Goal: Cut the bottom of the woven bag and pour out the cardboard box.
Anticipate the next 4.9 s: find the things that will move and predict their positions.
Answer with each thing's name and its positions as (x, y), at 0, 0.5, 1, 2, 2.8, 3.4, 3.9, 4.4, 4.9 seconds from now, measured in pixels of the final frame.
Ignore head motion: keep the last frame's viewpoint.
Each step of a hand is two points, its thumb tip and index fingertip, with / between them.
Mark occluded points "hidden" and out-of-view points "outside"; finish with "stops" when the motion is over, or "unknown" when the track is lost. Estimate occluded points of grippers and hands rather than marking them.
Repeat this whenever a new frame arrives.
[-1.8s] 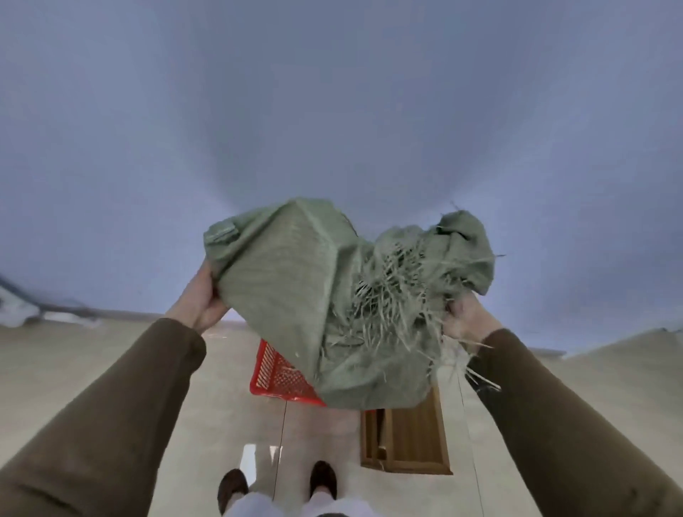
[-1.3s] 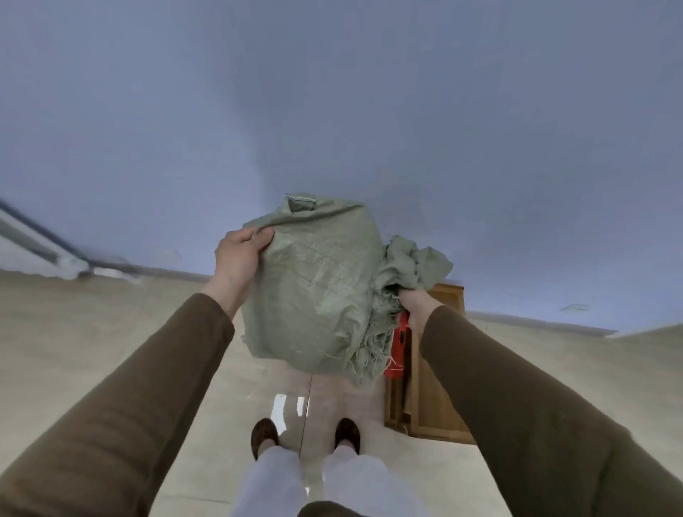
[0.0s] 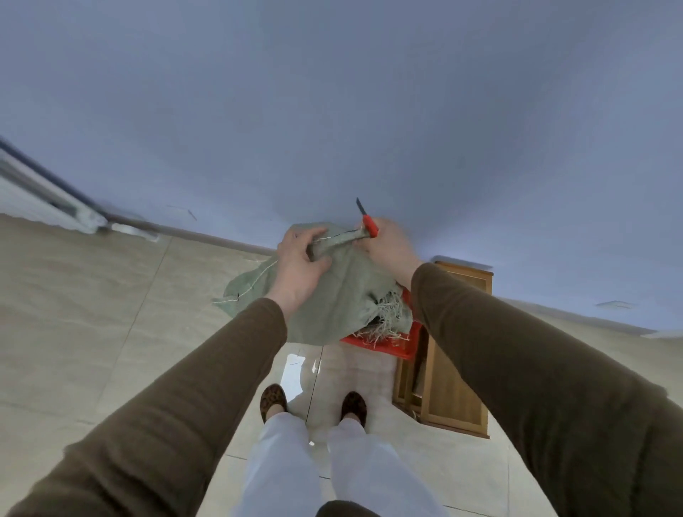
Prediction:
green woven bag: (326, 288) (345, 281) (370, 283) (377, 259) (390, 290) (401, 280) (413, 211) (442, 180) (477, 195)
red utility knife: (369, 223) (422, 258) (460, 258) (516, 240) (428, 240) (450, 206) (511, 124) (574, 52) outside
left hand: (328, 258)/(327, 232) (272, 304)/(240, 297) (295, 284)/(295, 289) (292, 199)/(299, 203) (351, 238)/(347, 233) (385, 223)/(369, 206) (418, 157)/(437, 164) (447, 86)/(439, 38) (537, 77)/(521, 16)
right hand: (357, 238)/(357, 242) (396, 255)/(393, 249) (439, 247)/(438, 241) (501, 236)/(494, 232) (402, 241)/(404, 236) (424, 194)/(424, 190) (473, 114)/(470, 103) (551, 4)/outside outside

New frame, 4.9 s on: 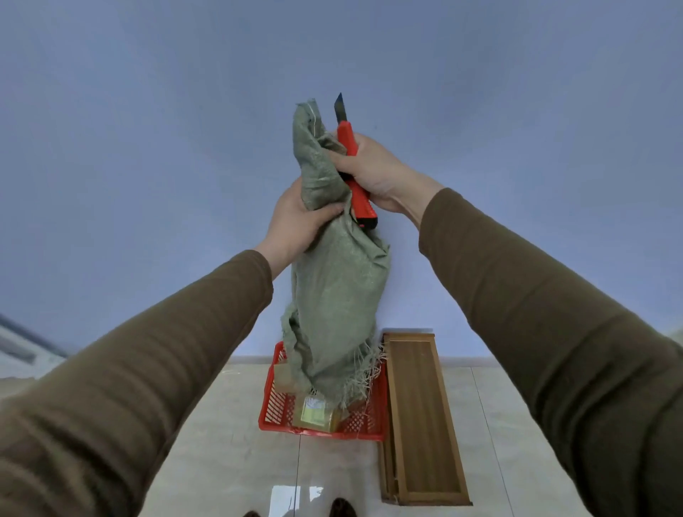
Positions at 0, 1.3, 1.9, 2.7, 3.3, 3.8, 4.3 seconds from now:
green woven bag: (334, 272) (318, 345) (336, 341) (320, 353) (349, 381) (333, 360) (342, 352)
red utility knife: (353, 171) (366, 211) (373, 225) (360, 286) (369, 254) (367, 295) (373, 267)
left hand: (344, 207)/(331, 180) (332, 233)/(310, 218) (349, 256)/(314, 201) (314, 243)/(314, 252) (345, 298)/(314, 240) (324, 252)/(325, 262) (350, 308)/(320, 242)
right hand: (314, 153)/(315, 153) (337, 222)/(347, 205) (342, 225)/(333, 234) (316, 290)/(330, 238) (340, 250)/(335, 260) (322, 300)/(336, 246) (337, 255)/(329, 269)

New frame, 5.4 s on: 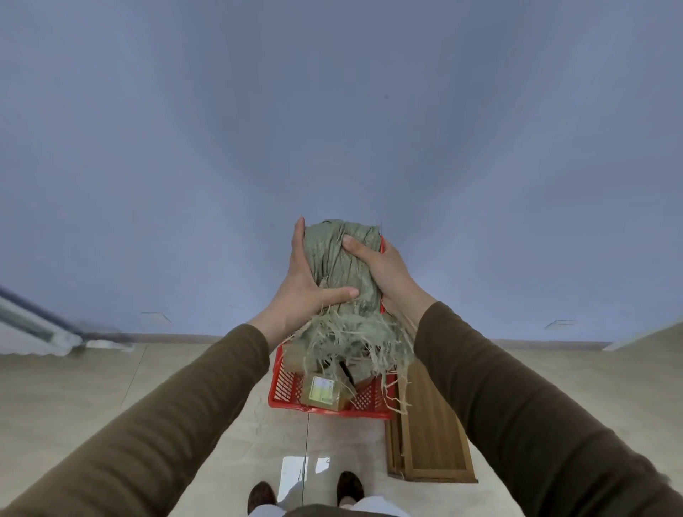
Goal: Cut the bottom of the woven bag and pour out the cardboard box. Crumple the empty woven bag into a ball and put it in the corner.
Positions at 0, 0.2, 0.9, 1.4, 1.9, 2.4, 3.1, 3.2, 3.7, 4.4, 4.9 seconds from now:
green woven bag: (344, 293) (346, 297) (343, 278) (334, 286) (355, 287) (430, 338) (682, 425) outside (672, 363) (650, 347) (566, 364)
red utility knife: (382, 247) (380, 256) (375, 286) (371, 305) (394, 332) (474, 401) outside outside outside outside (594, 386)
left hand: (359, 294)/(307, 220) (353, 301)/(312, 220) (349, 262)/(314, 225) (336, 268)/(303, 241) (350, 272)/(319, 260) (439, 350)/(392, 307) outside/(615, 381) outside/(629, 383) (673, 370)/(621, 342) (646, 363)/(612, 342) (565, 376)/(544, 351)
right hand: (340, 240)/(349, 241) (343, 240)/(340, 257) (348, 265)/(352, 242) (334, 249)/(345, 259) (356, 291)/(377, 267) (435, 354)/(456, 324) outside outside outside (659, 352)/(664, 349) (573, 371)/(574, 371)

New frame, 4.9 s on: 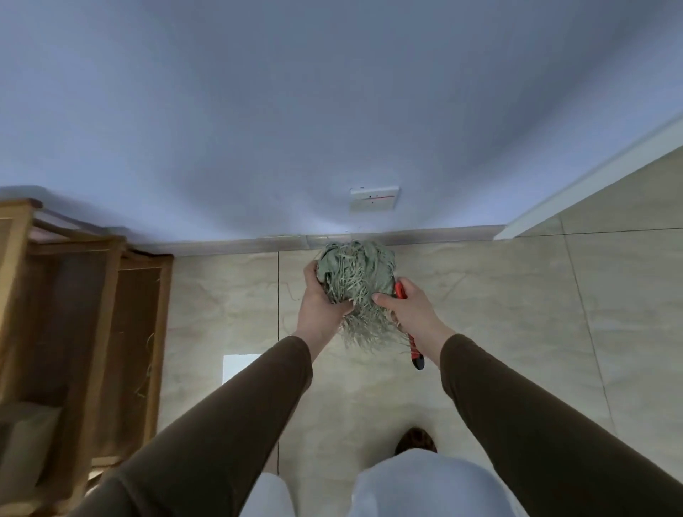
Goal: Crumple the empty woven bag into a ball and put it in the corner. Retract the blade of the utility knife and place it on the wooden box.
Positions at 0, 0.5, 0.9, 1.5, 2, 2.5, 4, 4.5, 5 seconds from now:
green woven bag: (357, 284) (355, 268) (360, 269) (359, 270) (352, 274) stops
red utility knife: (409, 322) (386, 297) (399, 269) (421, 217) (385, 287) (351, 323) hidden hidden hidden
left hand: (351, 307)/(323, 260) (358, 271)/(331, 261) (356, 273)/(330, 261) (357, 273)/(329, 260) (352, 275)/(320, 255) (307, 308)/(276, 279) unknown
right hand: (371, 295)/(384, 293) (359, 282)/(372, 268) (397, 269)/(394, 270) (419, 215)/(417, 215) (371, 273)/(374, 267) (353, 290)/(345, 281) unknown

